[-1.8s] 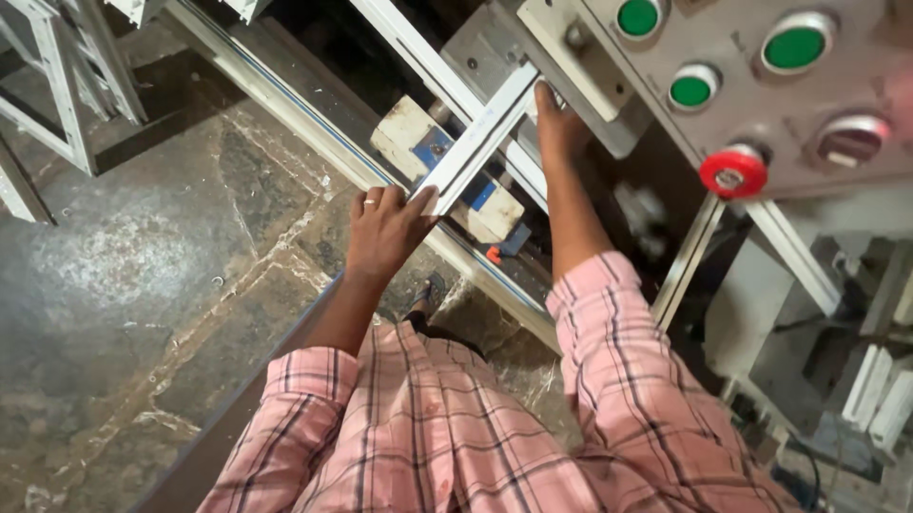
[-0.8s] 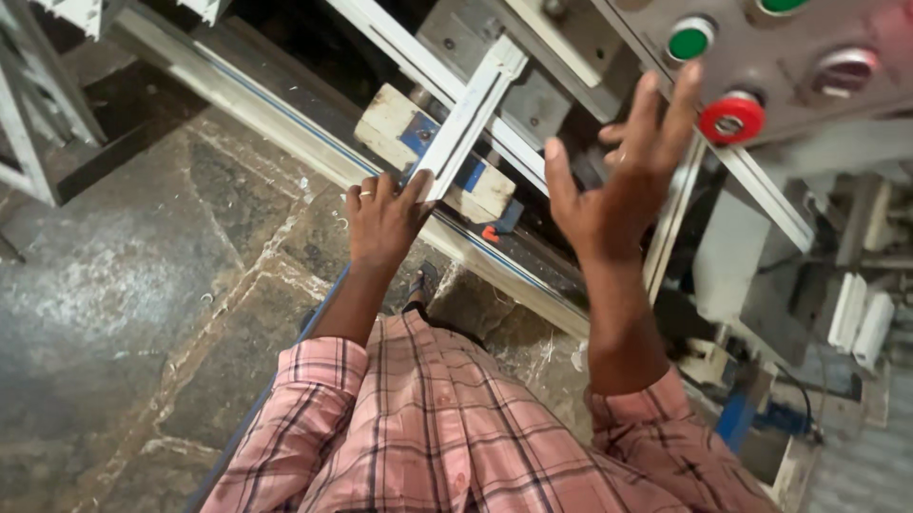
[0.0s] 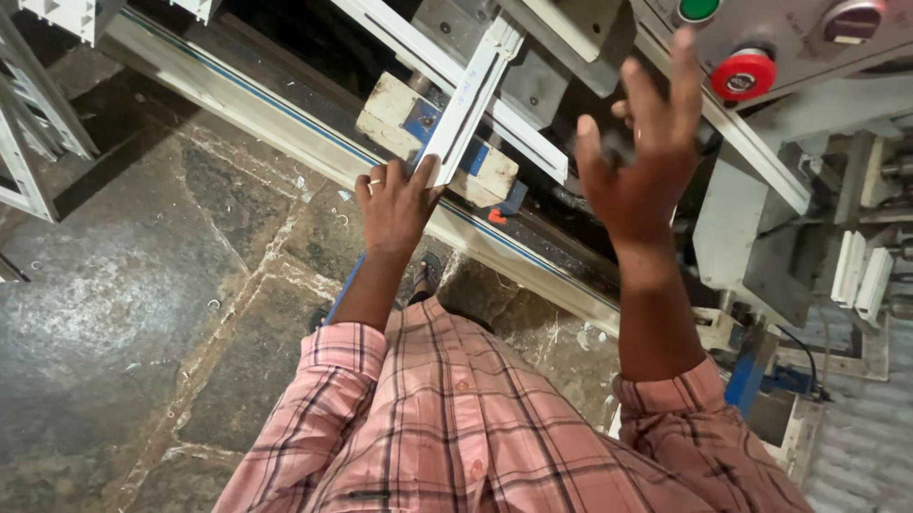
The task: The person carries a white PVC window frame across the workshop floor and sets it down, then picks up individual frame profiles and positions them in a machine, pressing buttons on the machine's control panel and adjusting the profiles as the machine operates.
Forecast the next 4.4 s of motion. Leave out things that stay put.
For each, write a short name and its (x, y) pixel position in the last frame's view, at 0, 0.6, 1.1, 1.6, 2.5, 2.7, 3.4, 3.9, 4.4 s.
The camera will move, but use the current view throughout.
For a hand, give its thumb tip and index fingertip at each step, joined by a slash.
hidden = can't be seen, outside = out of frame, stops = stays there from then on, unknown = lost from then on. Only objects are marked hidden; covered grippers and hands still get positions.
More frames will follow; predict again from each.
short white PVC profile: (468, 103) (461, 111) (448, 119) (451, 113) hidden hidden hidden hidden hidden
short white PVC profile: (435, 67) (435, 67) (515, 84) (667, 222) (734, 406) (775, 388) (857, 385) (835, 363) (829, 352)
left hand: (442, 190)/(429, 156) (436, 188)/(423, 153) (430, 186)/(409, 154) (425, 187)/(417, 153) (600, 363)/(577, 341) (638, 351)/(614, 342) (725, 339)/(717, 320) (723, 346)/(720, 328) (725, 329)/(724, 303)
right hand: (593, 114)/(626, 70) (551, 184)/(575, 169) (525, 167)/(532, 165) (624, 259)/(618, 253) (741, 402)/(725, 404) (643, 399)/(643, 387) (714, 422)/(733, 409) (709, 405)/(716, 394) (730, 372)/(740, 363)

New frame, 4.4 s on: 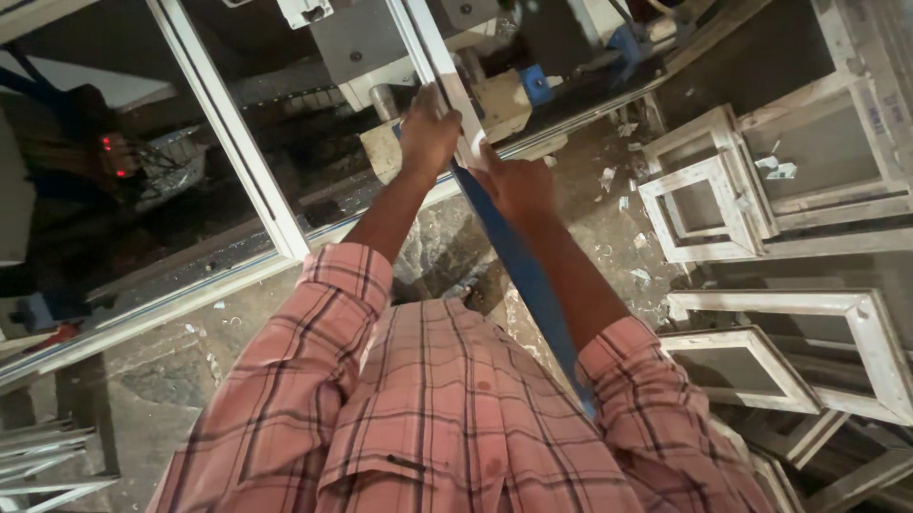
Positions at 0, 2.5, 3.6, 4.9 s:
short white PVC profile: (439, 68) (424, 82) (424, 82) (439, 73)
left hand: (452, 119)/(431, 89) outside (363, 236)/(351, 216) (369, 5)/outside
right hand: (475, 173)/(484, 146) (512, 115)/(571, 79) (495, 86)/(503, 53) (470, 177)/(467, 131)

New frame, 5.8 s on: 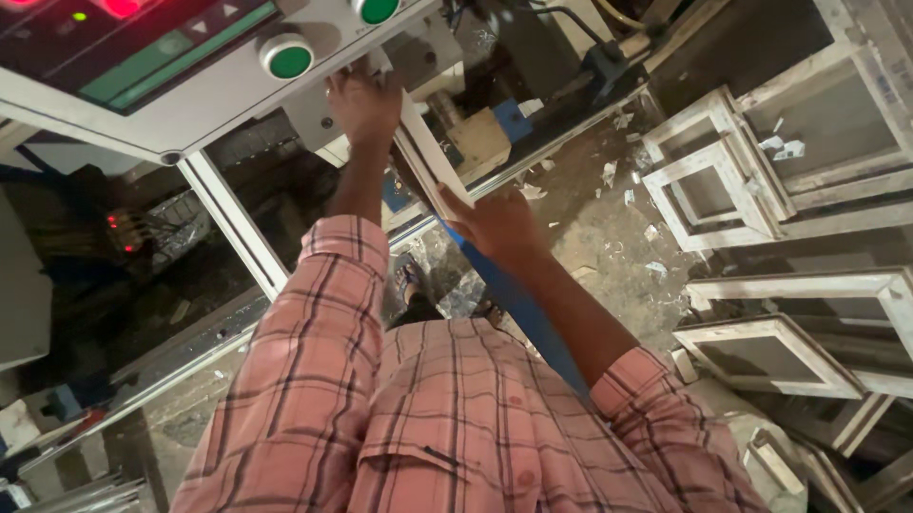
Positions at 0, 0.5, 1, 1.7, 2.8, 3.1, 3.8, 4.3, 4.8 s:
short white PVC profile: (421, 147) (415, 137) (406, 124) (411, 127) (387, 108) (417, 130) (434, 132) (421, 156) (421, 156)
left hand: (395, 75)/(362, 47) (413, 159)/(403, 109) (327, 78)/(333, 4) (433, 311)/(425, 275) (421, 35)/(424, 25) (445, 251)/(449, 239) (434, 320)/(434, 307) (397, 324)/(360, 288) outside
right hand: (452, 227)/(442, 185) (451, 223)/(441, 182) (445, 213)/(437, 173) (449, 213)/(442, 176) (448, 205)/(439, 164) (455, 207)/(453, 177) (464, 199)/(465, 151) (393, 361)/(362, 319) (383, 349)/(361, 354)

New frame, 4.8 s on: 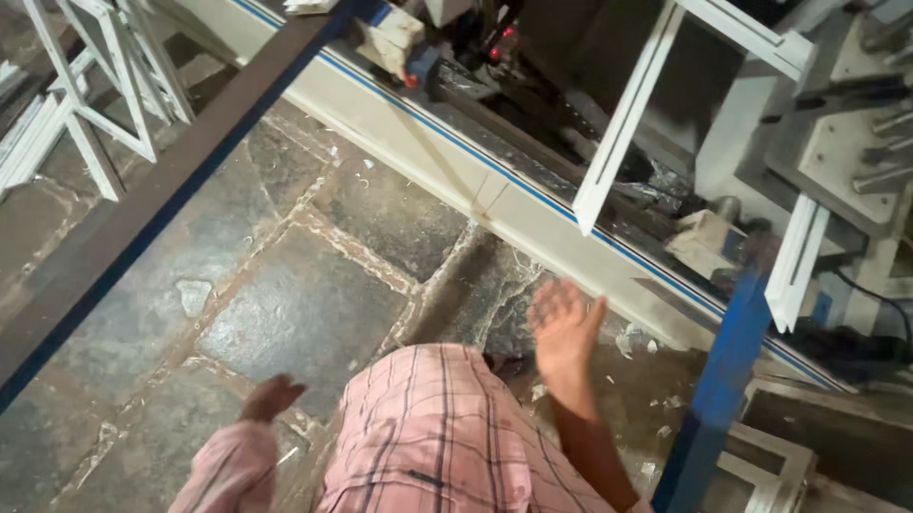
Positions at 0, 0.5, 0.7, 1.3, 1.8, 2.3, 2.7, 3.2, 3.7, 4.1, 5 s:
long white PVC profile: (643, 78) (643, 78) (643, 78) (643, 78) (643, 78) (620, 68) (619, 45) (644, 10) (655, 20) (624, 59) (22, 414)
left hand: (314, 383)/(298, 379) (354, 355)/(347, 345) (373, 366)/(365, 352) (373, 312)/(360, 303) (365, 332)/(353, 323) (336, 267)/(337, 260) (376, 190)/(374, 182) (475, 163)/(470, 141) (560, 153)/(535, 111) (490, 219)/(464, 203) outside
right hand: (602, 299)/(559, 281) (471, 283)/(454, 288) (473, 304)/(464, 307) (593, 269)/(573, 270) (525, 224)/(523, 228) (577, 164)/(578, 170) (567, 157)/(566, 158) (558, 154)/(576, 140) (592, 307)/(597, 294) (578, 250)/(589, 224) (230, 333)/(185, 297)

